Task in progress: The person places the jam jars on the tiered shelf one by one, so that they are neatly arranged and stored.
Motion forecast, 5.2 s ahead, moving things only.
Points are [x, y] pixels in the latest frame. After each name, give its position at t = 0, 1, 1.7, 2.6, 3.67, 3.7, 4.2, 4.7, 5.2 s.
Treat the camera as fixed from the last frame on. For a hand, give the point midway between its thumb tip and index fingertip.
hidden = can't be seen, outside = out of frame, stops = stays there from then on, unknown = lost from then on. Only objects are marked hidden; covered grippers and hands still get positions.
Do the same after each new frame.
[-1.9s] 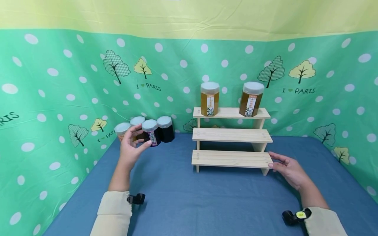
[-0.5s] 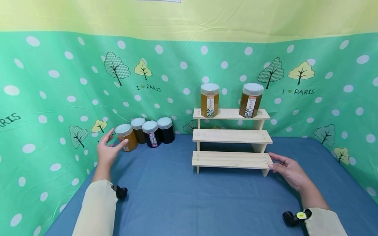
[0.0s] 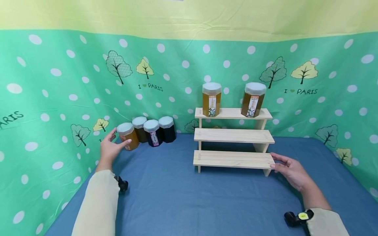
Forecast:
amber jam jar with orange label: [128, 136] [129, 138] [131, 143] [137, 150] [149, 152] [149, 152] [158, 153] [167, 153] [177, 152]
left hand: [118, 133] [120, 133] [123, 138] [129, 143] [143, 145] [143, 145] [153, 146] [162, 146] [174, 145]

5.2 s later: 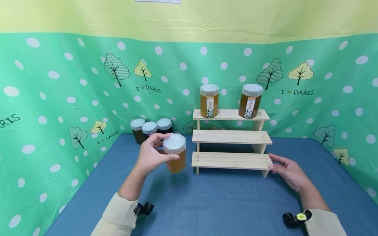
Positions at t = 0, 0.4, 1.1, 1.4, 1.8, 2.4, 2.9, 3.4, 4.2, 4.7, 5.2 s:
amber jam jar with orange label: [175, 153] [187, 151] [206, 150] [213, 147] [222, 141] [236, 132] [241, 129] [243, 127] [249, 126] stops
left hand: [172, 146] [184, 145] [204, 143] [212, 140] [221, 133] [237, 124] [242, 119] [243, 119] [249, 119] [250, 118] [241, 121]

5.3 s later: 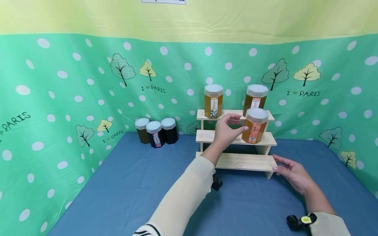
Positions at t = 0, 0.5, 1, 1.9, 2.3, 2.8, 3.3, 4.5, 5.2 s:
left hand: [243, 122] [233, 123] [225, 133] [200, 140] [188, 137] [171, 136] [156, 134] [144, 134] [149, 131]

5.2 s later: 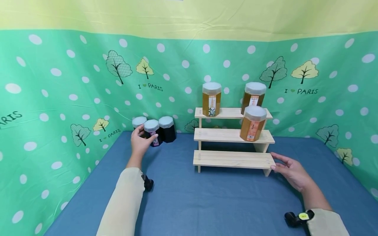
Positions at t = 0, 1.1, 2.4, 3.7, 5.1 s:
dark jam jar with purple label: [154, 133] [153, 136] [153, 140] [161, 149] [175, 138]
left hand: [147, 130] [146, 132] [148, 136] [155, 143] [169, 131]

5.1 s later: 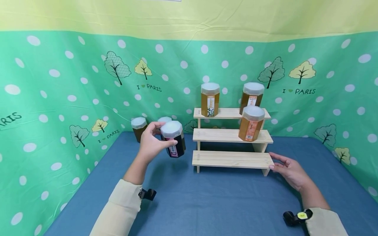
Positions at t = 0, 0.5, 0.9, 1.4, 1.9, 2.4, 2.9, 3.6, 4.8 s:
dark jam jar with purple label: [174, 139] [182, 133] [191, 129] [199, 126] [206, 124] [211, 123] stops
left hand: [168, 132] [178, 124] [188, 120] [196, 118] [204, 117] [209, 116] [206, 116] [199, 125] [170, 137]

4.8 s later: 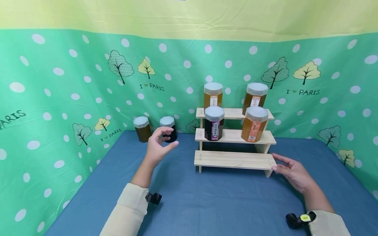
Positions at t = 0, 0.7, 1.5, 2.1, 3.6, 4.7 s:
olive-brown jam jar: [143, 129] [143, 129] [143, 129] [143, 129] [143, 131] [147, 138]
left hand: [173, 137] [154, 136] [141, 129] [140, 123] [135, 126] [139, 133]

